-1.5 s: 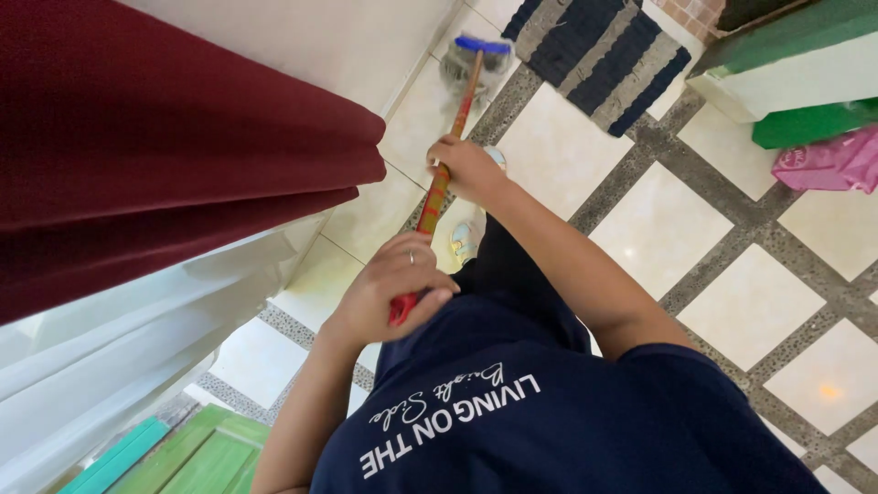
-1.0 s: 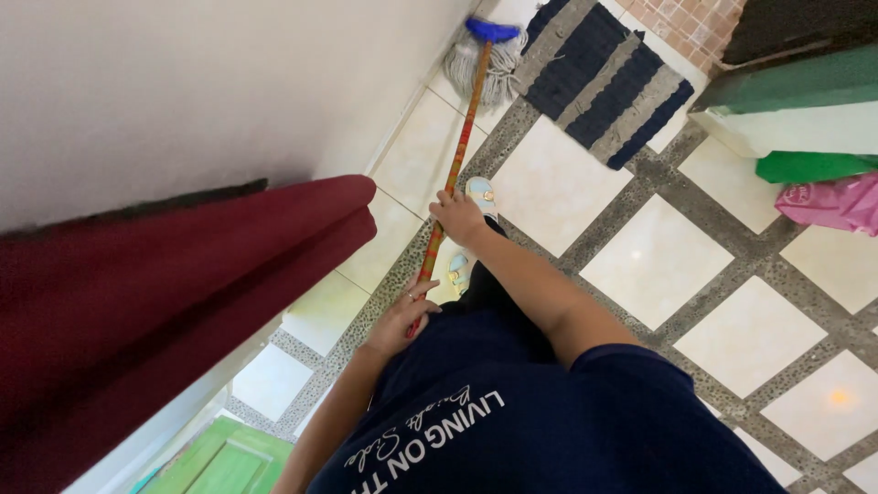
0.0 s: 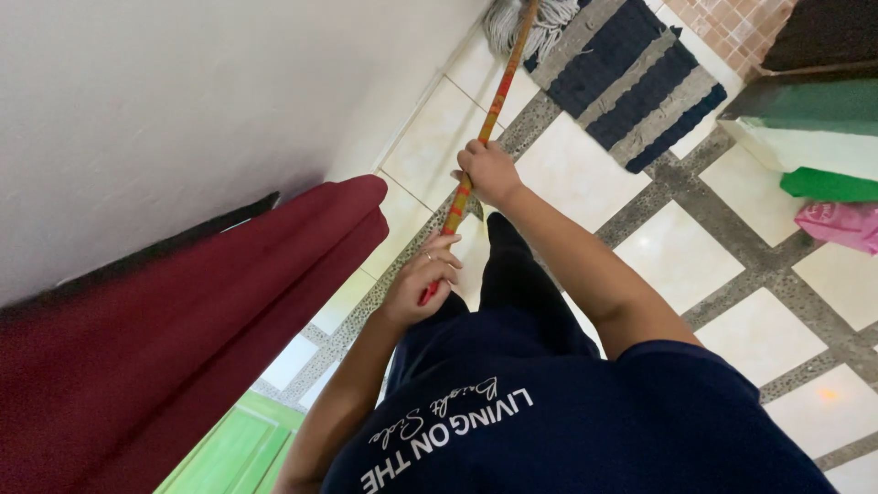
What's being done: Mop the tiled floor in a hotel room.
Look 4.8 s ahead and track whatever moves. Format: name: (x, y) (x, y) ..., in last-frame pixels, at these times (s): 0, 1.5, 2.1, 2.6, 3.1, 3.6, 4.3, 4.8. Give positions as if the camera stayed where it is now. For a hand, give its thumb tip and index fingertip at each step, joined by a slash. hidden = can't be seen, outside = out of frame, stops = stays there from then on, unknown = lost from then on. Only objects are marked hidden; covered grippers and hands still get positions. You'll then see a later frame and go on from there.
string mop with orange handle and blue head clamp: (495, 107) (382, 292) (499, 356) (426, 323) (391, 369) (543, 402) (465, 415) (632, 449)
left hand: (447, 278)/(451, 281) (355, 429)/(354, 434) (424, 445)/(423, 449) (382, 460)/(382, 468) outside outside outside outside
right hand: (455, 174)/(466, 166) (365, 289)/(377, 289) (477, 326)/(486, 337) (412, 299)/(424, 305) (376, 358)/(379, 359) (509, 368)/(515, 377) (421, 392)/(423, 393) (588, 402)/(592, 410)

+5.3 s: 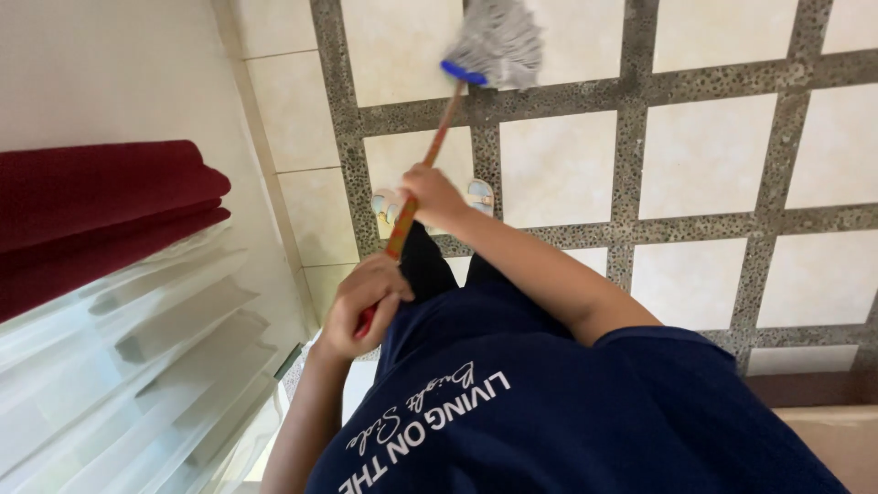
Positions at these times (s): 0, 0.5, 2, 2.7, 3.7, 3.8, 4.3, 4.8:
string mop with orange handle and blue head clamp: (431, 156) (558, 158) (603, 276) (535, 263) (750, 327) (738, 294) (766, 320) (778, 410)
left hand: (394, 291)/(403, 298) (494, 309)/(492, 314) (528, 362)/(530, 360) (438, 409)/(438, 404) (686, 431)/(689, 434) (677, 414)/(682, 416) (698, 429)/(705, 423) (732, 463)/(725, 456)
right hand: (401, 198)/(410, 204) (499, 207)/(501, 205) (549, 266)/(557, 265) (453, 276)/(461, 276) (663, 296)/(662, 308) (648, 272)/(650, 279) (677, 290)/(680, 301) (705, 361)/(702, 369)

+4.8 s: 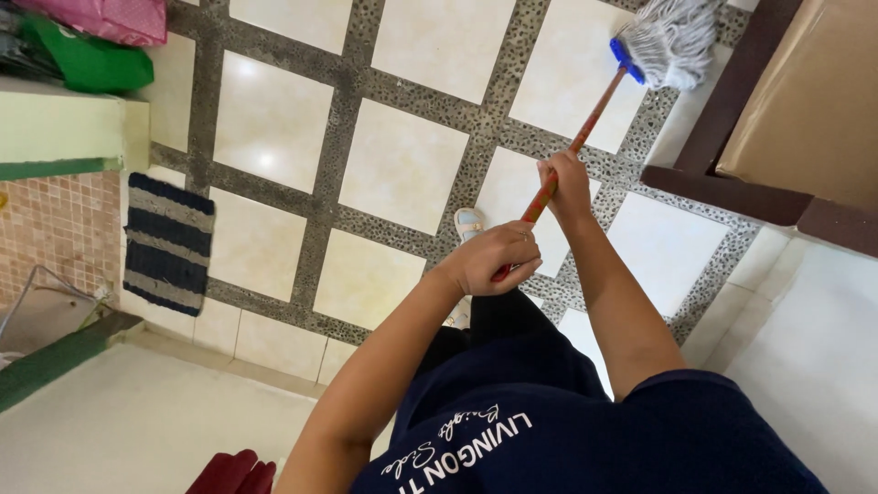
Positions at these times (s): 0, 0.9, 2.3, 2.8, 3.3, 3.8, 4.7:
string mop with orange handle and blue head clamp: (580, 139) (442, 179) (401, 258) (507, 323) (409, 380) (504, 394) (436, 403)
left hand: (536, 266)/(523, 270) (466, 340)/(453, 341) (414, 414)/(403, 420) (477, 457)/(470, 458) outside outside outside
right hand: (538, 164)/(548, 171) (424, 220)/(434, 218) (394, 277)/(402, 274) (480, 315)/(492, 318) (400, 368)/(409, 366) (482, 369)/(493, 371) (436, 395)/(443, 395)

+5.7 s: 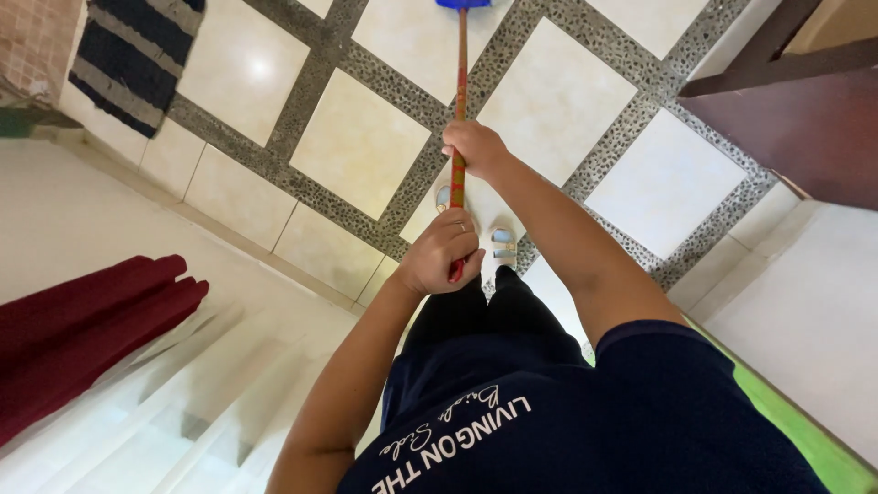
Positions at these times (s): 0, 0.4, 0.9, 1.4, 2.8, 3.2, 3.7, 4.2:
string mop with orange handle and blue head clamp: (460, 107) (576, 106) (576, 194) (690, 299) (466, 300) (386, 323) (426, 405) outside
left hand: (482, 254)/(470, 258) (526, 231)/(519, 233) (514, 322)/(506, 326) (632, 354)/(616, 353) (455, 446)/(448, 462) (441, 451)/(439, 465) outside outside
right hand: (444, 151)/(455, 148) (533, 139)/(541, 142) (505, 221)/(508, 221) (613, 282)/(619, 292) (444, 305)/(458, 307) (389, 325)/(400, 320) (421, 394)/(434, 389) outside

